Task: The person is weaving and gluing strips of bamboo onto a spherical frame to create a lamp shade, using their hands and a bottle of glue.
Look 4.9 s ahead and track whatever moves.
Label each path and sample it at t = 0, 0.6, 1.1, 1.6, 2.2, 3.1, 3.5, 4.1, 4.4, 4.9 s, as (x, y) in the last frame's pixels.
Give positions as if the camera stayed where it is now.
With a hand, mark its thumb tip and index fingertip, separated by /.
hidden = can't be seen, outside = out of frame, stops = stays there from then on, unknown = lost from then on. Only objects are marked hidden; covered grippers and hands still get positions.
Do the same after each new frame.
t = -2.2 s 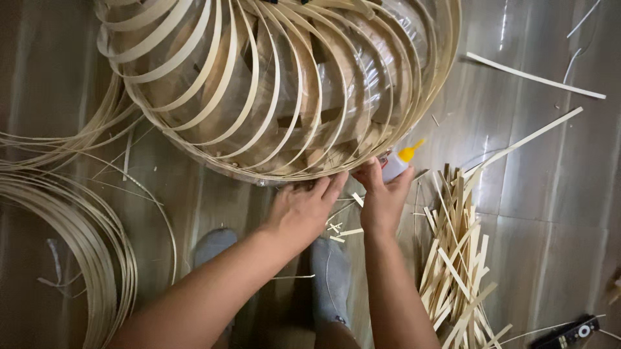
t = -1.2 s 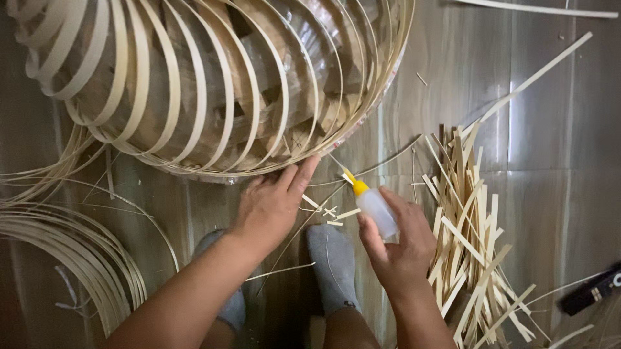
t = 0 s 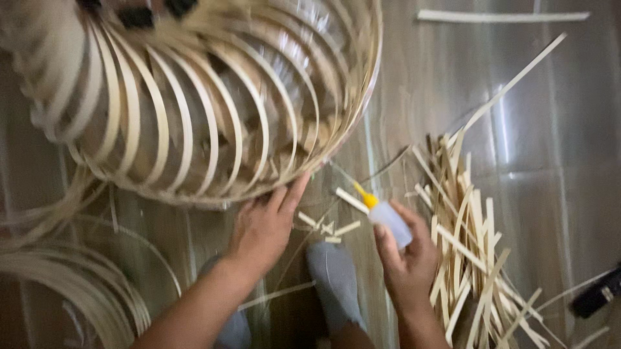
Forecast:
glue bottle with yellow nozzle: (388, 221) (382, 231) (359, 230) (341, 226) (343, 228) (319, 227) (323, 236) (344, 236) (305, 248) (283, 241)
bamboo lamp shade on round frame: (199, 78) (199, 66) (203, 86) (207, 94) (208, 99) (219, 115) (221, 119) (224, 121) (226, 130) (231, 144)
left hand: (284, 212)/(303, 170) (275, 226)/(282, 187) (265, 223)/(286, 181) (273, 221)/(281, 183) (255, 220)/(266, 186) (245, 221)/(253, 195) (230, 225)/(236, 196) (235, 230)/(241, 199) (224, 230)/(232, 199) (220, 227)/(232, 209)
right hand: (380, 227)/(394, 204) (369, 242)/(386, 213) (352, 242)/(370, 212) (337, 238)/(356, 207) (343, 239)/(359, 210) (322, 237)/(338, 209) (326, 246)/(342, 218) (353, 243)/(360, 216) (314, 262)/(325, 226) (295, 249)/(307, 217)

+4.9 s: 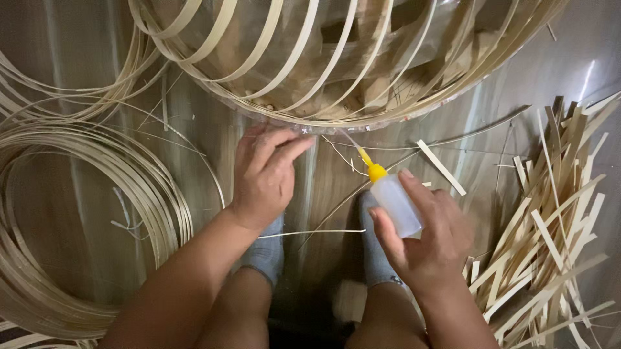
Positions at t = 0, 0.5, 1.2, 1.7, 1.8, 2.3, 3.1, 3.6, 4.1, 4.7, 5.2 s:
glue bottle with yellow nozzle: (394, 201) (425, 194) (478, 200) stops
bamboo lamp shade on round frame: (340, 47) (343, 15) (343, 15) outside outside outside outside outside outside outside outside
left hand: (289, 155)/(310, 137) (254, 145)/(267, 130) (297, 154)/(314, 136) (335, 161)/(374, 128) (334, 160)/(375, 127) (334, 158)/(368, 125) (336, 163)/(373, 139) (355, 157)/(401, 121) (357, 162)/(395, 123) (247, 116)/(254, 112) (389, 187)/(424, 148)
right hand: (374, 205)/(407, 172) (411, 205)/(434, 172) (464, 206)/(481, 194) (419, 145)/(417, 145) (407, 121)/(408, 127) (395, 121)/(395, 127) (446, 110)/(433, 116) (434, 104)/(433, 113) (428, 125)/(430, 119) (404, 135)/(475, 103) (546, 17)/(544, 24)

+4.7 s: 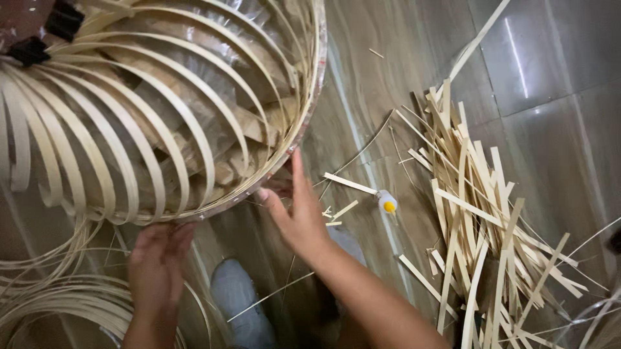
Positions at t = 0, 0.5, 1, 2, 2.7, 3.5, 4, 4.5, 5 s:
bamboo lamp shade on round frame: (150, 97) (155, 93) (155, 89) (158, 75) (162, 78) (148, 94) (160, 87) (161, 81) (156, 85)
left hand: (163, 234)/(167, 228) (279, 234)/(289, 192) (312, 164)/(297, 110) (315, 159)/(298, 108) (302, 193)/(296, 139) (291, 250)/(299, 200) (319, 129)/(314, 74) (315, 136)/(312, 84) (315, 131)/(311, 87)
right hand: (264, 192)/(299, 145) (293, 79)/(301, 79) (305, 78)/(304, 84) (306, 94)/(302, 83) (316, 97)/(312, 88) (315, 53)/(310, 59) (310, 49)/(313, 56) (309, 49)/(313, 54) (307, 58)/(309, 58)

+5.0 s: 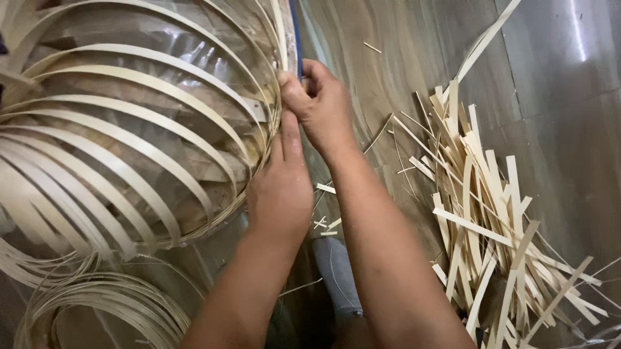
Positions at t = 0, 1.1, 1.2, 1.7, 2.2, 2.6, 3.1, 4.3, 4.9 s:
glue bottle with yellow nozzle: (384, 213) (384, 213) (384, 213) (384, 213) (384, 213) (384, 213) (384, 213) (383, 214) (381, 152)
bamboo lamp shade on round frame: (128, 116) (112, 100) (113, 101) (103, 77) (107, 84) (106, 85) (113, 88) (113, 86) (117, 85)
left hand: (293, 159)/(286, 111) (288, 164)/(278, 113) (292, 158)/(281, 108) (301, 112)/(312, 64) (288, 91)/(292, 52) (292, 89)/(296, 51) (294, 82)/(296, 45) (280, 74)/(309, 17) (282, 74)/(306, 9)
right hand: (282, 76)/(290, 70) (284, 82)/(282, 86) (286, 83)/(284, 85) (300, 76)/(290, 78) (341, 108)/(353, 81) (293, 121)/(309, 104) (289, 124)/(308, 102) (384, 214)/(377, 193) (366, 162)/(387, 138)

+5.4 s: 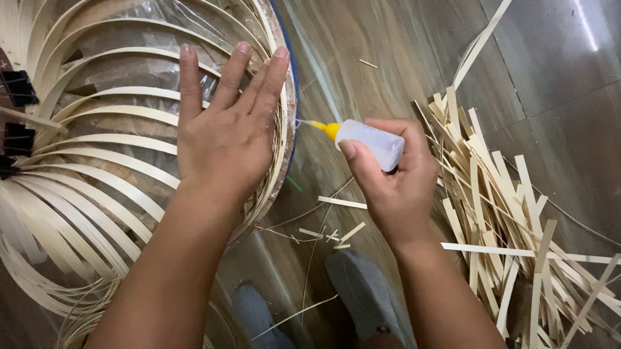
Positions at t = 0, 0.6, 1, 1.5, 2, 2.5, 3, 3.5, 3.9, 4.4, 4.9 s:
glue bottle with yellow nozzle: (367, 142) (366, 135) (372, 135) (400, 174) (394, 187) (332, 185) (332, 160) (312, 140) (393, 180) (382, 177) (382, 177)
bamboo lamp shade on round frame: (121, 131) (126, 131) (127, 130) (134, 132) (115, 134) (115, 134) (121, 139) (159, 139) (160, 141) (84, 175) (97, 158)
left hand: (264, 105)/(282, 45) (263, 106)/(280, 46) (264, 104)/(281, 43) (269, 106)/(284, 50) (240, 135)/(228, 67) (92, 292)/(83, 283) (146, 268)/(155, 247) (218, 214)/(225, 195) (251, 240)/(258, 218) (257, 325)/(252, 276) (265, 279)/(247, 231)
right hand: (349, 143)/(371, 127) (347, 132)/(368, 120) (355, 133)/(372, 122) (399, 180)/(396, 166) (388, 198)/(395, 179) (313, 196)/(325, 173) (317, 176)/(336, 151) (288, 148)/(310, 125) (383, 172)/(395, 155) (390, 203)/(406, 185) (265, 220)/(275, 213)

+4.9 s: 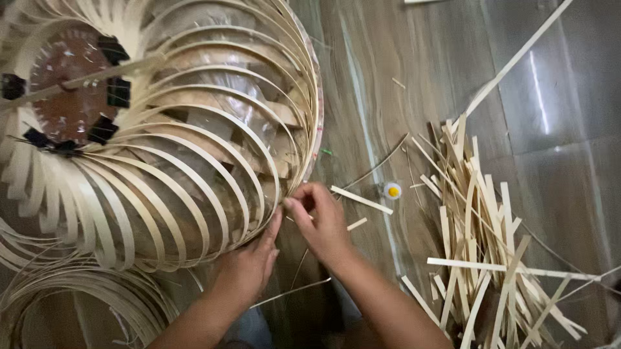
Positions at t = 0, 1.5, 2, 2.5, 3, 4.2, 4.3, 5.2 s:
bamboo lamp shade on round frame: (141, 116) (142, 129) (141, 119) (144, 117) (151, 127) (149, 119) (150, 120) (155, 124)
left hand: (279, 255)/(279, 207) (265, 241)/(275, 206) (272, 243)/(278, 207) (264, 255)/(269, 217) (276, 252)/(269, 208) (279, 248)/(279, 199) (269, 256)/(264, 212) (282, 251)/(279, 197)
right hand: (290, 202)/(299, 197) (289, 194)/(285, 186) (300, 191)/(300, 176) (290, 188)/(305, 164) (296, 174)/(315, 143) (310, 164)/(328, 140) (304, 162)/(320, 137) (284, 190)/(317, 147)

